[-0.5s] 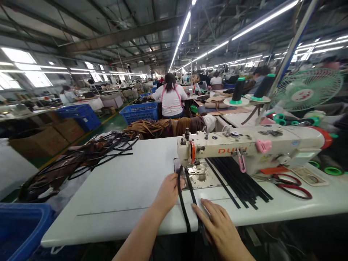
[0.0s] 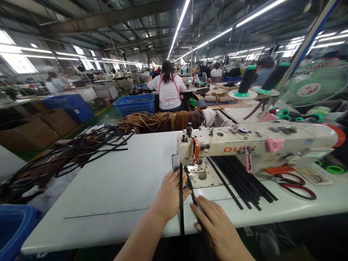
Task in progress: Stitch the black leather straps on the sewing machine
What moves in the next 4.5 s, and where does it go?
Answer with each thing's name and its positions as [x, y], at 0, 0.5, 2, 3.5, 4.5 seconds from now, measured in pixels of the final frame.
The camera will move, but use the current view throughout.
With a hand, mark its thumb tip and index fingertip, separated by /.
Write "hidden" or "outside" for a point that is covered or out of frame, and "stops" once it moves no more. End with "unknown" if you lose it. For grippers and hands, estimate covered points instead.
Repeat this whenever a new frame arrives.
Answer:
black leather strap: [195, 204] [193, 197] [178, 184] [177, 202] [179, 203]
black leather strap: hidden hidden [222, 198] [198, 206] [196, 202]
left hand: [189, 190]/[189, 176] [186, 187]/[189, 177] [188, 188]/[188, 175] [185, 161]/[182, 153] [182, 159]/[181, 158]
right hand: [199, 221]/[190, 205] [197, 220]/[190, 202] [219, 190]/[213, 181] [198, 205]/[192, 192] [197, 201]/[192, 189]

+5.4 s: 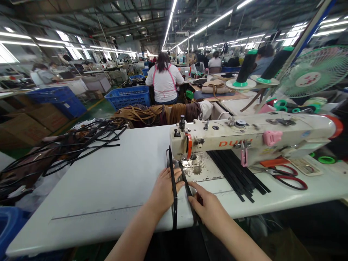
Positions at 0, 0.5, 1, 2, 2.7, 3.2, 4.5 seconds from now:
black leather strap: [188, 191] [185, 187] [183, 174] [174, 178] [174, 187] [173, 190] hidden
black leather strap: hidden hidden [215, 165] [218, 187] [208, 191] [192, 197] [189, 193]
left hand: [181, 180]/[183, 172] [179, 178]/[182, 171] [179, 177]/[183, 171] [181, 177]/[183, 169] [175, 171]/[181, 169] [180, 155]/[178, 148] unknown
right hand: [190, 195]/[185, 184] [221, 168]/[223, 162] [220, 171]/[219, 166] [214, 183]/[211, 184] [203, 191]/[200, 191] [192, 203]/[187, 188] [190, 196]/[185, 181]

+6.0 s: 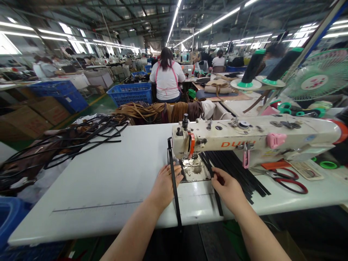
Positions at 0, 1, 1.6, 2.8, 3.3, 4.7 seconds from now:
black leather strap: [172, 165] [173, 181] hidden hidden [172, 200] hidden
black leather strap: [214, 184] [212, 195] [196, 200] [189, 196] [188, 192] [173, 174]
right hand: [213, 177]/[209, 169] [207, 186]/[205, 185] [195, 201]/[192, 188] [189, 193]/[186, 181] [191, 193]/[186, 184] [208, 183]/[204, 175]

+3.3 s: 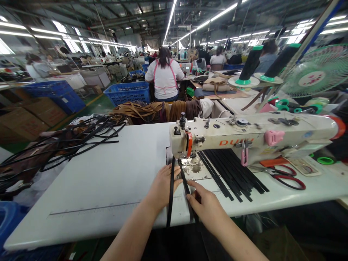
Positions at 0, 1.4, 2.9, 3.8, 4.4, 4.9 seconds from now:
black leather strap: [187, 191] [172, 173] hidden [173, 192] [175, 210] [178, 216]
black leather strap: hidden [208, 189] [189, 196] [188, 193] [188, 190] [185, 188]
right hand: [190, 192]/[185, 182] [207, 181]/[203, 173] [188, 193]/[184, 181] [186, 189]/[183, 178] [187, 190]/[184, 177] [209, 172]/[209, 166]

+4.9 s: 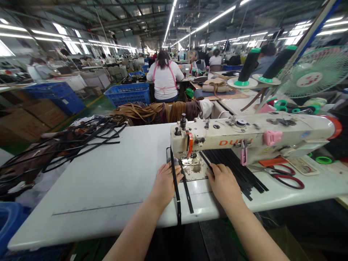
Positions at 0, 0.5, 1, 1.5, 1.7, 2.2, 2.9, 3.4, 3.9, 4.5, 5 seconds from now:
black leather strap: [186, 188] [184, 177] [169, 163] [172, 169] [172, 170] [170, 173] [171, 181] [171, 185] [174, 206] [178, 214] hidden
black leather strap: [208, 165] [208, 163] [211, 193] [212, 197] [208, 199] [194, 201] [189, 196] [189, 194] [188, 191] [186, 189] [184, 176]
left hand: [180, 174]/[183, 169] [179, 173]/[183, 168] [179, 173]/[183, 169] [180, 174]/[182, 166] [180, 173]/[182, 166] [174, 161]/[178, 162] [176, 151]/[176, 149] [177, 149]/[177, 148] [176, 155]/[178, 153] [178, 173]/[182, 170] [179, 172]/[183, 168]
right hand: [209, 172]/[210, 166] [212, 172]/[210, 170] [210, 189]/[203, 179] [207, 190]/[206, 199] [203, 195]/[201, 190] [193, 196]/[188, 181] [188, 187]/[184, 177] [188, 186]/[184, 175] [188, 187]/[186, 175] [209, 173]/[208, 166] [214, 172]/[213, 168]

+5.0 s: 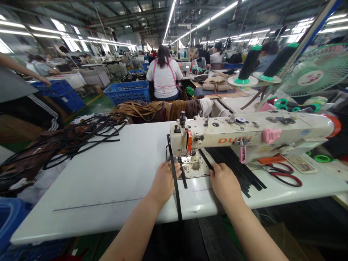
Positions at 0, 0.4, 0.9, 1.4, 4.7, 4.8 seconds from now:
black leather strap: [183, 174] [170, 160] [173, 171] [173, 169] hidden [174, 182]
black leather strap: [207, 162] [210, 163] [212, 184] [209, 187] [187, 188] [186, 186]
black leather strap: hidden [206, 164] [200, 185] [200, 185] hidden hidden
right hand: [213, 170]/[212, 166] [215, 169]/[212, 164] [208, 181]/[208, 181] [204, 177]/[203, 186] [188, 188]/[184, 175] [188, 189]/[184, 175]

